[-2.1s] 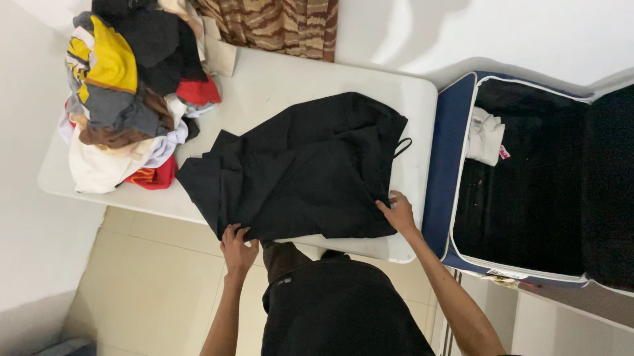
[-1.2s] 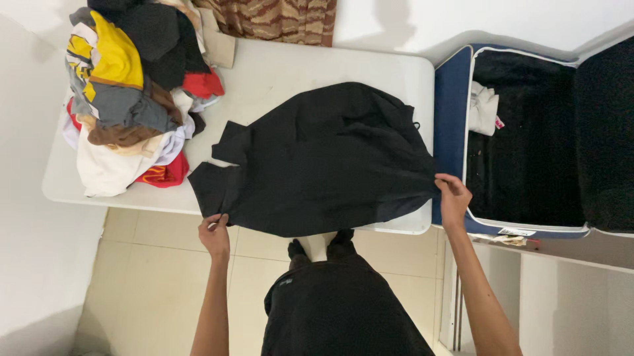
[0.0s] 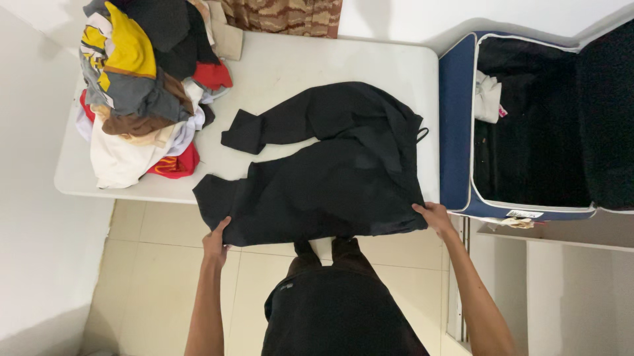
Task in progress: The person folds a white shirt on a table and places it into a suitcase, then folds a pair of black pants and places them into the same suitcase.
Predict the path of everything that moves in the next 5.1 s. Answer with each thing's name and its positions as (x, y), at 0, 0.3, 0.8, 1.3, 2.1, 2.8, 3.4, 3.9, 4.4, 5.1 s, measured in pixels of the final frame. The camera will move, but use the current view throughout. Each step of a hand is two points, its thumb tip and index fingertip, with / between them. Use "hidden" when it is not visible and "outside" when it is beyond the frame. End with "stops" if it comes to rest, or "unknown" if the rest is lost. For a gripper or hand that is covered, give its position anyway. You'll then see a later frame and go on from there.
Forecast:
black pants: (332, 173) (332, 177) (333, 177) (337, 166) (342, 158) (337, 155) (328, 145) (330, 149) stops
left hand: (228, 220)/(228, 225) (216, 214)/(217, 215) (227, 191)/(225, 185) (260, 189)/(256, 187) (260, 163)/(253, 158) (247, 142)/(237, 141) (177, 128)/(170, 115) (205, 145)/(200, 144) (199, 140)/(192, 144) (192, 159)/(182, 150)
right hand: (413, 205)/(416, 209) (415, 205)/(417, 211) (429, 188)/(430, 193) (405, 194)/(412, 182) (408, 147)/(419, 137) (419, 136)/(423, 132) (411, 125)/(418, 117) (439, 102)/(452, 95) (415, 144)/(428, 141) (420, 128)/(433, 132)

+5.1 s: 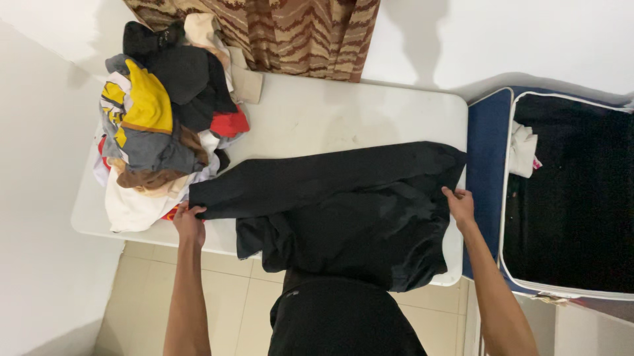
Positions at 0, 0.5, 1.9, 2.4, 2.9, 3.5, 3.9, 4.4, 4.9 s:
black pants: (344, 205) (342, 206) (344, 192) (344, 195) (352, 185) (341, 195) (339, 197) (342, 204) (351, 194)
left hand: (205, 205)/(194, 196) (199, 213)/(183, 201) (219, 224)/(187, 213) (207, 234)/(187, 228) (213, 243)/(198, 236) (220, 248)/(204, 230) (220, 256)/(203, 235) (221, 262)/(211, 244) (223, 265)/(220, 255)
right hand: (442, 185)/(455, 188) (455, 180)/(467, 171) (435, 214)/(448, 208) (457, 202)/(468, 186) (391, 247)/(396, 237) (370, 216)/(370, 208) (376, 211)/(376, 201) (386, 236)/(387, 222) (363, 241)/(361, 224)

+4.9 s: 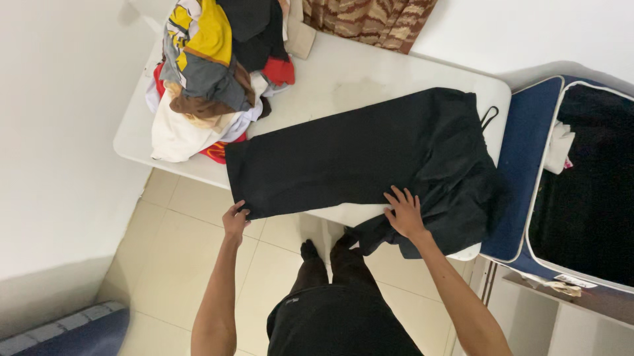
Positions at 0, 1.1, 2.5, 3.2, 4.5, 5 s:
left hand: (247, 211)/(244, 202) (286, 188)/(259, 170) (281, 167)/(264, 154) (271, 167)/(250, 151) (240, 168)/(240, 154) (229, 169)/(223, 153)
right hand: (386, 210)/(386, 194) (430, 160)/(441, 147) (448, 126)/(460, 112) (438, 129)/(455, 100) (352, 174)/(354, 157) (353, 175)/(358, 158)

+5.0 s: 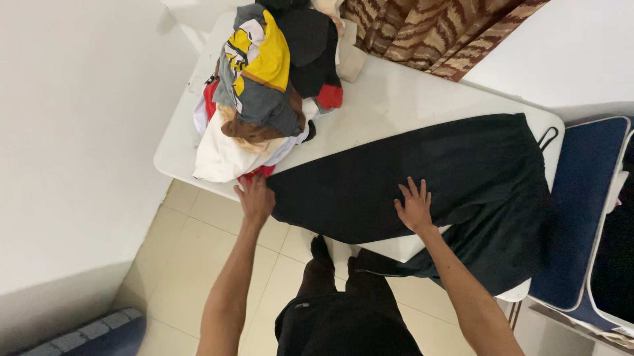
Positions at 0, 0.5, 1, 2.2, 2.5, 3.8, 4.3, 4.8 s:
black pants: (431, 183) (424, 185) (426, 186) (436, 191) (438, 189) (436, 196) (440, 199) (442, 200)
left hand: (268, 190)/(262, 173) (292, 219)/(283, 196) (329, 237)/(324, 217) (474, 289)/(462, 265) (482, 262)/(477, 255) (426, 277)/(430, 266) (370, 291)/(376, 277) (344, 282)/(347, 265)
right hand: (396, 201)/(401, 185) (418, 219)/(425, 203) (473, 240)/(475, 227) (505, 255)/(499, 253) (516, 249)/(508, 246) (535, 236)/(523, 229) (533, 240)/(524, 233) (528, 238)/(518, 240)

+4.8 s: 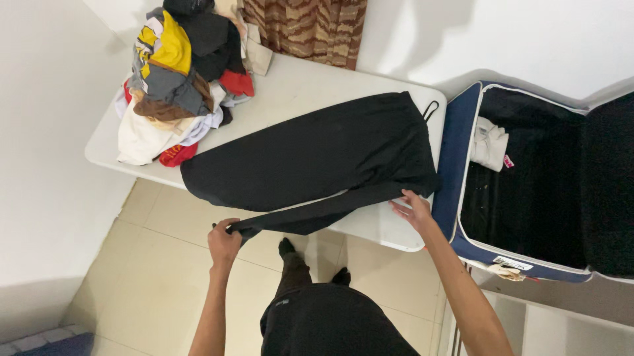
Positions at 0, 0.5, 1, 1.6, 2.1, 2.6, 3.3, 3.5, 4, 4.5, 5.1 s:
black pants: (319, 158) (311, 159) (303, 161) (298, 156) (292, 151) (291, 151) (292, 153) (293, 152) (293, 157) (291, 156) (304, 155)
left hand: (231, 233)/(236, 219) (231, 214)/(225, 215) (215, 198)/(214, 197) (208, 187)/(193, 203) (196, 160)/(191, 172) (196, 159)/(191, 166) (196, 163)/(191, 164) (215, 171)/(203, 160) (216, 174)/(208, 161) (199, 166)/(197, 165) (211, 157)/(203, 153)
right hand: (403, 189)/(401, 194) (410, 185)/(413, 188) (424, 158)/(431, 159) (422, 161)/(424, 160) (413, 103)/(416, 105) (398, 92)/(402, 93) (380, 155)/(383, 147) (379, 162)/(385, 152) (382, 169)/(389, 162) (398, 122)/(409, 118) (417, 116)/(424, 108)

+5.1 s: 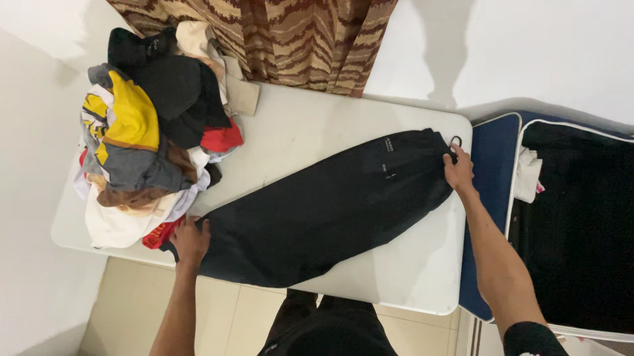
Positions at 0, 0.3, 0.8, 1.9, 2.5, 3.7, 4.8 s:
left hand: (208, 221)/(198, 216) (206, 231)/(189, 216) (235, 249)/(217, 235) (294, 283)/(297, 259) (289, 283)/(295, 260) (254, 283)/(251, 270) (253, 313)/(256, 305)
right hand: (444, 154)/(452, 143) (441, 167)/(452, 154) (438, 178)/(456, 169) (351, 246)/(361, 240) (367, 242)/(364, 241) (388, 218)/(388, 217) (349, 280)/(350, 266)

